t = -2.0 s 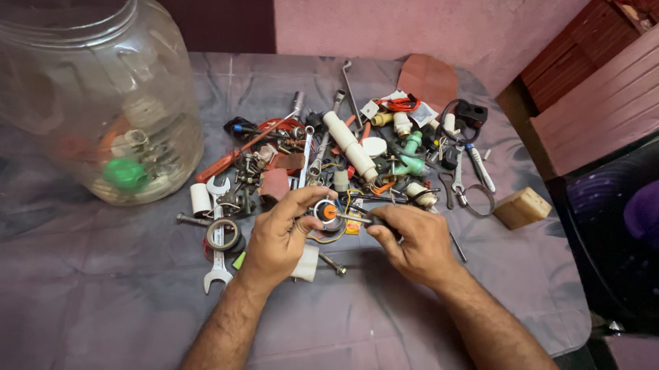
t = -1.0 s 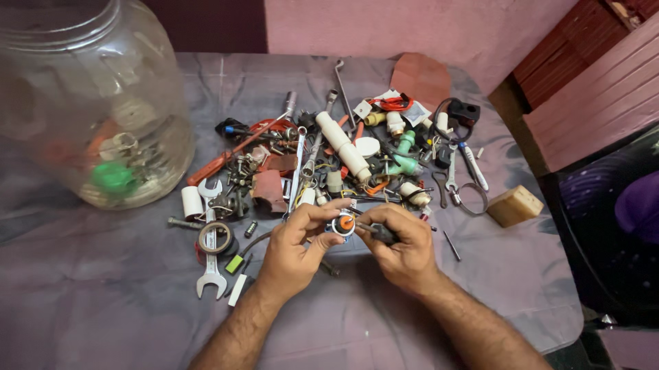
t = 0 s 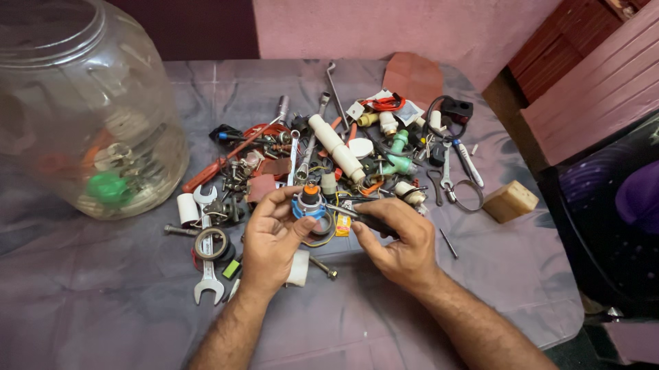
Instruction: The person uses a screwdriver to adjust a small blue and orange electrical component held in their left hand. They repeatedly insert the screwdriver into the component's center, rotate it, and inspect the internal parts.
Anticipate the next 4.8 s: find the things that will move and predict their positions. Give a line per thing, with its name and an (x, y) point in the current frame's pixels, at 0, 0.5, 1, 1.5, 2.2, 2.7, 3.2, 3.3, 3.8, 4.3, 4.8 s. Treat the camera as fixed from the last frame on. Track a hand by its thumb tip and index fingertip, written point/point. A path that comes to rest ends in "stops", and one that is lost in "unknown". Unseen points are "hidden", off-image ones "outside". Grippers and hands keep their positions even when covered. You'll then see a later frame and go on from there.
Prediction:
blue and orange electrical component: (309, 202) (335, 226) (335, 219) (338, 219) (341, 222) (342, 221) (343, 219) stops
black-handled screwdriver: (366, 219) (370, 247) (369, 219) (371, 222) (377, 224) (378, 216) stops
left hand: (311, 219)/(303, 189) (336, 245)/(324, 201) (333, 228)/(318, 207) (324, 224)/(318, 213) (322, 222)/(335, 234) (322, 228)/(337, 229) (330, 229)/(330, 221) (331, 231)/(327, 219) (333, 232)/(327, 217) stops
right hand: (357, 224)/(362, 206) (355, 248)/(346, 208) (353, 230)/(350, 214) (352, 228)/(355, 213) (356, 227)/(360, 214) (359, 222)/(360, 215) (360, 221)/(358, 213) (360, 221)/(357, 214) (360, 218)/(356, 213) stops

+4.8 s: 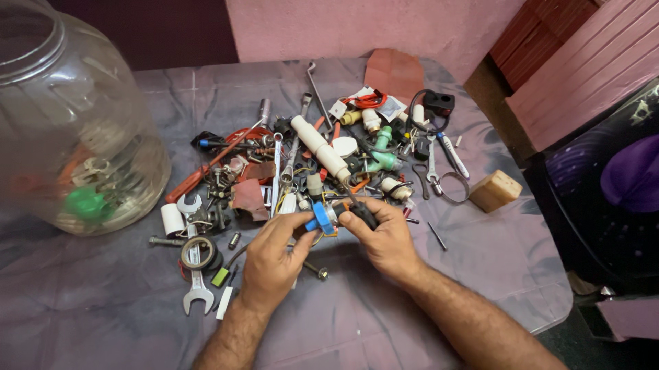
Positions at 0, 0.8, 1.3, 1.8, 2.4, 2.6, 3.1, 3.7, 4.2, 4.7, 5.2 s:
blue and orange electrical component: (325, 216) (328, 222) (319, 224) (268, 203) (282, 209) (284, 211) (306, 222) (328, 236) (325, 237) (324, 239) (321, 260)
black-handled screwdriver: (361, 212) (360, 211) (357, 217) (349, 226) (349, 248) stops
metal hex bolt with nut: (315, 270) (315, 270) (315, 270) (315, 270) (315, 270) (305, 269) (333, 214) (334, 207) (324, 227) (328, 227) (321, 230)
left hand: (314, 233)/(308, 215) (322, 237)/(318, 226) (330, 239)/(316, 205) (280, 213)/(258, 192) (292, 219)/(275, 200) (296, 220)/(277, 200) (318, 232)/(298, 205) (341, 260)/(319, 222) (319, 233)/(315, 222) (316, 231)/(311, 222) (313, 229)/(305, 223)
right hand: (344, 216)/(338, 210) (342, 219)/(341, 213) (335, 224)/(335, 211) (343, 230)/(345, 212) (323, 299)/(309, 278) (323, 289)/(316, 280) (345, 232)/(350, 220) (349, 223)/(352, 214) (341, 227)/(336, 218) (326, 247)/(325, 222) (350, 212)/(330, 204)

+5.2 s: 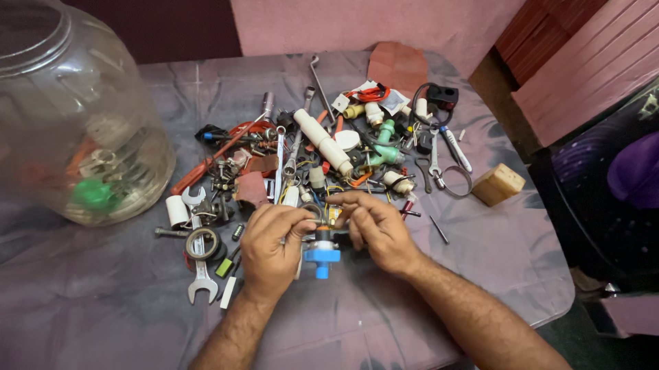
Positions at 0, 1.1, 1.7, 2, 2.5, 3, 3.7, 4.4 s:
blue and orange electrical component: (322, 252) (324, 234) (317, 223) (302, 221) (319, 239) (320, 247) (316, 235) (328, 217)
metal hex bolt with nut: (321, 221) (330, 220) (321, 209) (309, 209) (319, 212) (330, 223) (344, 224) (350, 204)
left hand: (315, 221)/(307, 215) (319, 222)/(312, 216) (307, 215)/(299, 208) (292, 206)/(291, 204) (295, 209)/(303, 211) (307, 212)/(317, 216) (299, 212)/(321, 224) (284, 205)/(309, 209)
right hand: (351, 205)/(332, 197) (333, 241)/(328, 218) (347, 219)/(343, 195) (347, 212)/(344, 197) (341, 218)/(339, 198) (336, 235)/(335, 219) (335, 240)/(335, 218) (353, 214)/(351, 205)

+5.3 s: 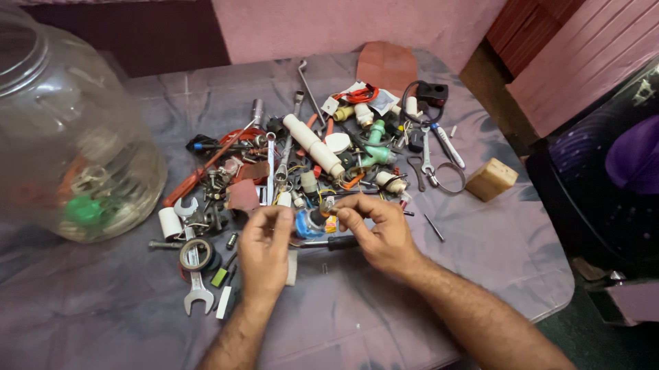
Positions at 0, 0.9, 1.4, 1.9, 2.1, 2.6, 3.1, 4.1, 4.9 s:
blue and orange electrical component: (311, 222) (378, 232) (317, 210) (322, 229) (319, 228) (312, 218) (308, 215) (322, 227) (317, 222)
metal hex bolt with nut: (328, 208) (336, 208) (340, 209) (329, 215) (335, 216) (334, 207) (332, 208) hidden (343, 224)
left hand: (286, 212)/(292, 212) (278, 209)/(287, 213) (277, 210)/(285, 209) (326, 245)/(319, 207) (326, 247)/(316, 206) (321, 234)/(304, 202) (317, 231)/(298, 201) (321, 242)/(316, 212) (309, 234)/(304, 206)
right hand: (339, 211)/(334, 211) (379, 202)/(360, 216) (352, 210)/(350, 213) (341, 220)/(334, 209) (332, 230)/(330, 212) (335, 214)/(335, 195) (335, 227)/(328, 185) (341, 209)/(359, 234) (337, 208)/(332, 195)

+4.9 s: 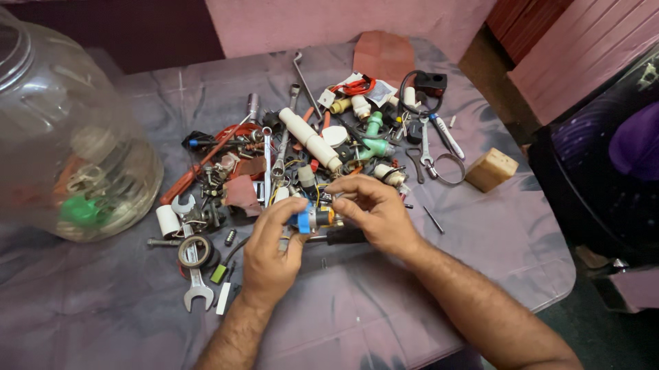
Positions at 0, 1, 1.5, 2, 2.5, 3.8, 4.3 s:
blue and orange electrical component: (312, 218) (313, 214) (315, 217) (298, 206) (302, 212) (303, 212) (311, 215)
metal hex bolt with nut: (339, 219) hidden hidden (327, 212) (330, 210) (330, 207) (339, 212)
left hand: (304, 230)/(299, 202) (317, 231)/(296, 205) (317, 231)/(301, 206) (304, 223)/(291, 191) (311, 226)/(297, 193) (302, 226)/(300, 194) (315, 232)/(304, 197)
right hand: (332, 203)/(327, 190) (338, 201)/(344, 222) (346, 190)/(339, 232) (328, 235)/(318, 187) (328, 222)/(327, 192) (334, 223)/(326, 187) (333, 218)/(341, 209)

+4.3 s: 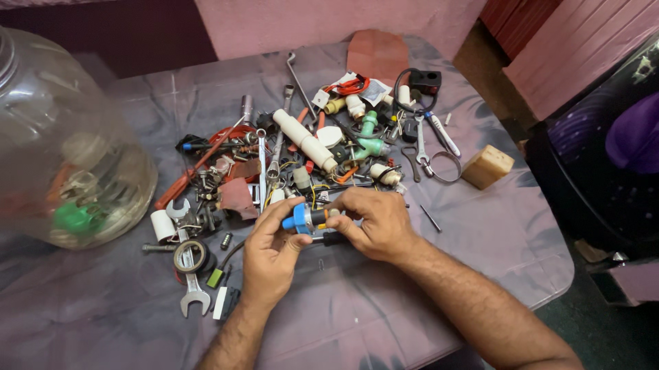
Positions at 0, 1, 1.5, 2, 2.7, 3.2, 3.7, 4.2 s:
blue and orange electrical component: (307, 218) (308, 221) (300, 217) (299, 213) (297, 214) (298, 213) (297, 213) (269, 204)
metal hex bolt with nut: (335, 214) (335, 213) (330, 211) (325, 203) (324, 204) (330, 204) (330, 208) (343, 192)
left hand: (312, 234)/(300, 199) (313, 234)/(300, 202) (306, 231)/(297, 199) (304, 231)/(293, 199) (301, 229)/(290, 197) (305, 228)/(294, 197) (304, 227)/(291, 196) (245, 208)/(267, 194)
right hand: (329, 220)/(337, 211) (328, 216)/(348, 222) (322, 225)/(322, 212) (327, 219)/(326, 197) (326, 219)/(326, 210) (327, 211)/(322, 197) (330, 210)/(325, 200) (339, 201)/(336, 192)

